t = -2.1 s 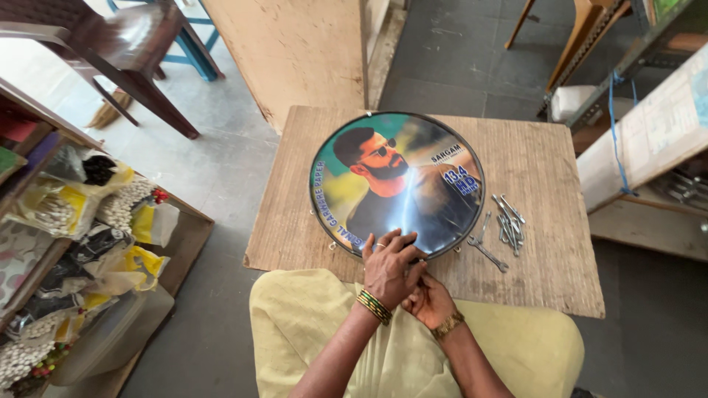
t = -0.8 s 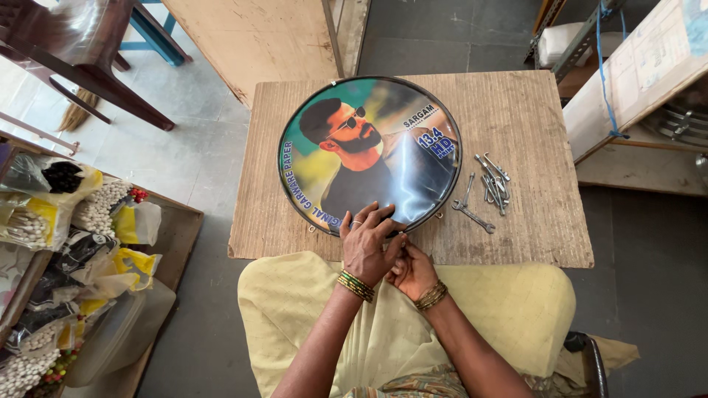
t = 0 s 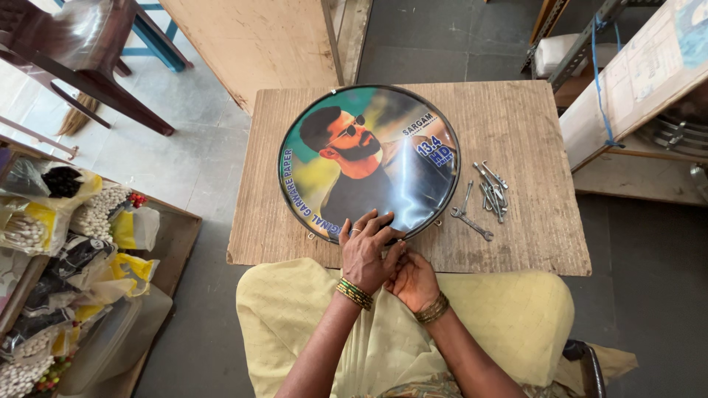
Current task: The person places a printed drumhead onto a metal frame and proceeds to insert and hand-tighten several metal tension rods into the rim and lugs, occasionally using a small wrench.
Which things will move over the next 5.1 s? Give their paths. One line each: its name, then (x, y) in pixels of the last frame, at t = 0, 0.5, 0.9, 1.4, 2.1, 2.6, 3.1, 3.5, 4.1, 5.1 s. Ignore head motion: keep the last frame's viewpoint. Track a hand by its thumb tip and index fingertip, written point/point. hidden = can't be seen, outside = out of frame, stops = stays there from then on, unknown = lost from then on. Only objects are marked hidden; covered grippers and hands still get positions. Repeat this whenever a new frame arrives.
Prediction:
left hand: (402, 245)/(400, 237) (401, 247)/(400, 236) (401, 247)/(400, 238) (400, 246)/(399, 236) (402, 249)/(401, 239) (401, 250)/(399, 241) (398, 252)/(397, 241) (398, 253)/(395, 239) (401, 255)/(390, 247) (399, 254)/(391, 247)
right hand: (412, 255)/(402, 256) (405, 242)/(400, 254) (411, 245)/(401, 256) (404, 242)/(400, 251) (406, 245)/(400, 252) (409, 251)/(402, 258) stops

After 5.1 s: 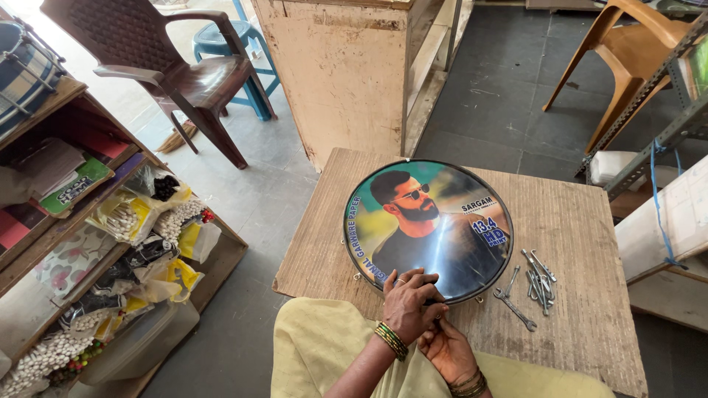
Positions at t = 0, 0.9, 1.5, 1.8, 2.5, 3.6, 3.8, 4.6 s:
metal drum with printed drumhead: (428, 232) (428, 231) (428, 232) (428, 231) (428, 233) (412, 252) (408, 255) (396, 278)
metal hooked tension rod: hidden hidden hidden hidden (448, 306) hidden hidden (416, 331)
left hand: (445, 310)/(438, 302) (443, 307)/(438, 301) (444, 307)/(439, 301) (445, 306)/(441, 300) (391, 260)/(373, 243) (375, 298)/(364, 281) (371, 305)/(360, 285) (362, 316)/(384, 317)
right hand: (445, 318)/(436, 314) (442, 313)/(435, 313) (442, 314)/(435, 313) (444, 311)/(436, 309) (497, 300)/(484, 297) (503, 261)/(511, 253) (499, 259)/(498, 251) (463, 240)/(468, 229)

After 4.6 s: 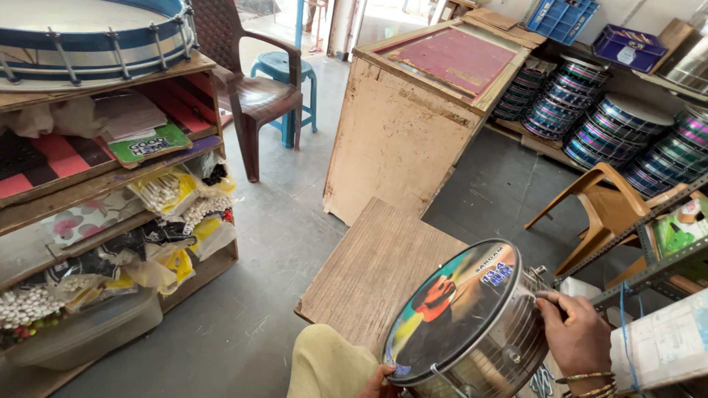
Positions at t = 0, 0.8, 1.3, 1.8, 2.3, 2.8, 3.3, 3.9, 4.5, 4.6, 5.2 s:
metal drum with printed drumhead: (470, 321) (507, 234) (491, 301) (502, 313) (511, 321) (521, 318) (528, 307) (511, 312) (506, 327) (504, 328) (499, 323)
metal hooked tension rod: (448, 381) (505, 293) (489, 361) (470, 375) (463, 375) (454, 376) (452, 369) (454, 355) (453, 371) (451, 371) (458, 372)
metal hooked tension rod: (546, 356) (546, 356) (546, 356) (546, 356) (546, 356) (546, 356) hidden hidden (567, 352) (564, 349) (527, 331)
left hand: (391, 354)/(409, 362) (427, 294)/(452, 308) (413, 374)/(436, 393) (442, 316)/(432, 296) (492, 302)/(485, 262) (482, 289)/(479, 262) (483, 282)/(476, 258) (481, 272)/(477, 250) (481, 288)/(474, 262) stops
right hand: (540, 303)/(543, 294) (552, 219)/(553, 225) (542, 266)/(540, 261) (530, 279)/(534, 273) (519, 280)/(524, 271) (554, 395)/(553, 393) (508, 379)/(508, 363) (541, 384)/(539, 385) (568, 362)/(573, 350) (560, 357)/(567, 345) (526, 332)/(534, 329)

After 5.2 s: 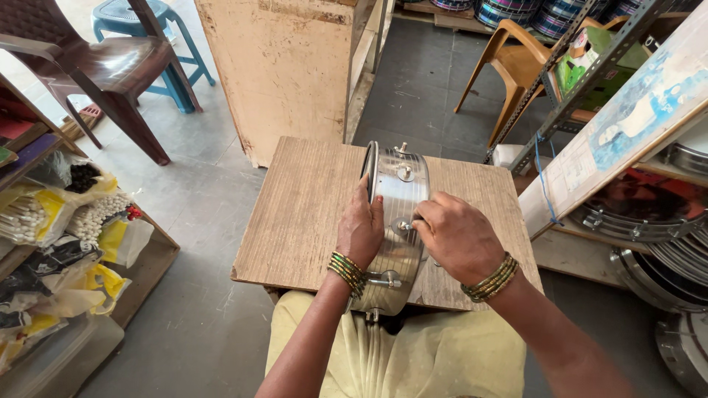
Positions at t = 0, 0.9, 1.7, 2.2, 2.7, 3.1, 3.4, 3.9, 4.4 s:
metal drum with printed drumhead: (393, 227) (396, 231) (406, 239) (403, 235) (400, 230) (400, 229) (401, 227) (395, 224) (389, 222)
metal hooked tension rod: (412, 226) (426, 231) (403, 238) (396, 229) (392, 222) (392, 220) (392, 220) (387, 216) (382, 216)
left hand: (378, 197)/(365, 173) (375, 227)/(359, 191) (386, 237)/(372, 197) (383, 222)/(373, 193) (378, 224)/(360, 209) (376, 222)/(365, 207) (377, 224)/(364, 208) (372, 224)/(358, 205) (366, 224)/(352, 202)
right hand: (416, 225)/(423, 220) (436, 232)/(436, 219) (414, 247)/(427, 234) (410, 245)/(426, 228) (411, 232)/(418, 221) (421, 230)/(428, 212) (418, 225)/(419, 219) (411, 223)/(413, 220) (407, 229)/(411, 223)

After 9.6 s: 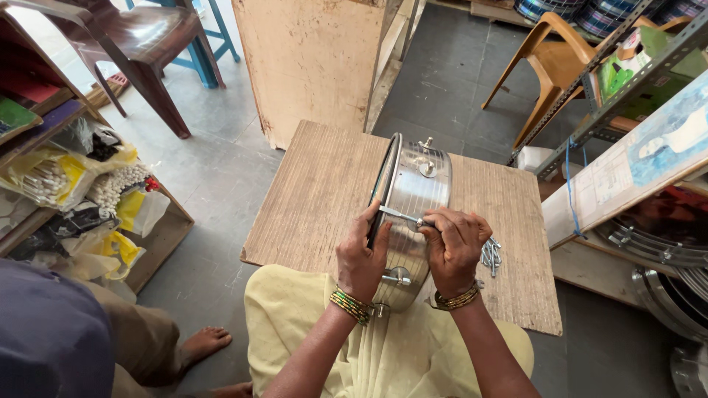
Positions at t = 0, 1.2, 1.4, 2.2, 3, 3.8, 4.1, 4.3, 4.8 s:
metal drum with printed drumhead: (409, 224) (419, 213) (422, 212) (416, 228) (400, 234) (400, 234) (402, 235) stops
metal hooked tension rod: (396, 279) (395, 282) (396, 283) (384, 308) (371, 315) stops
metal hooked tension rod: (405, 216) (408, 231) (409, 234) (407, 256) (396, 266) (396, 265) (398, 268) (396, 269) (391, 268)
metal hooked tension rod: hidden (498, 267) (499, 261) (483, 205) (433, 194) (415, 202) (410, 203) (410, 204) (403, 205)
left hand: (387, 223)/(375, 200) (389, 202)/(382, 178) (390, 202)/(384, 179) (387, 226)/(378, 191) (379, 234)/(372, 197) (379, 234)/(371, 196) (380, 235)/(373, 195) (377, 234)/(365, 190) (386, 206)/(370, 185)
right hand: (420, 224)/(427, 221) (497, 272)/(504, 274) (494, 271)/(502, 274) (513, 195)/(515, 186) (455, 178)/(455, 166) (438, 213)/(443, 204) (436, 209)/(439, 204) (439, 209)/(442, 207) (425, 216)/(434, 208)

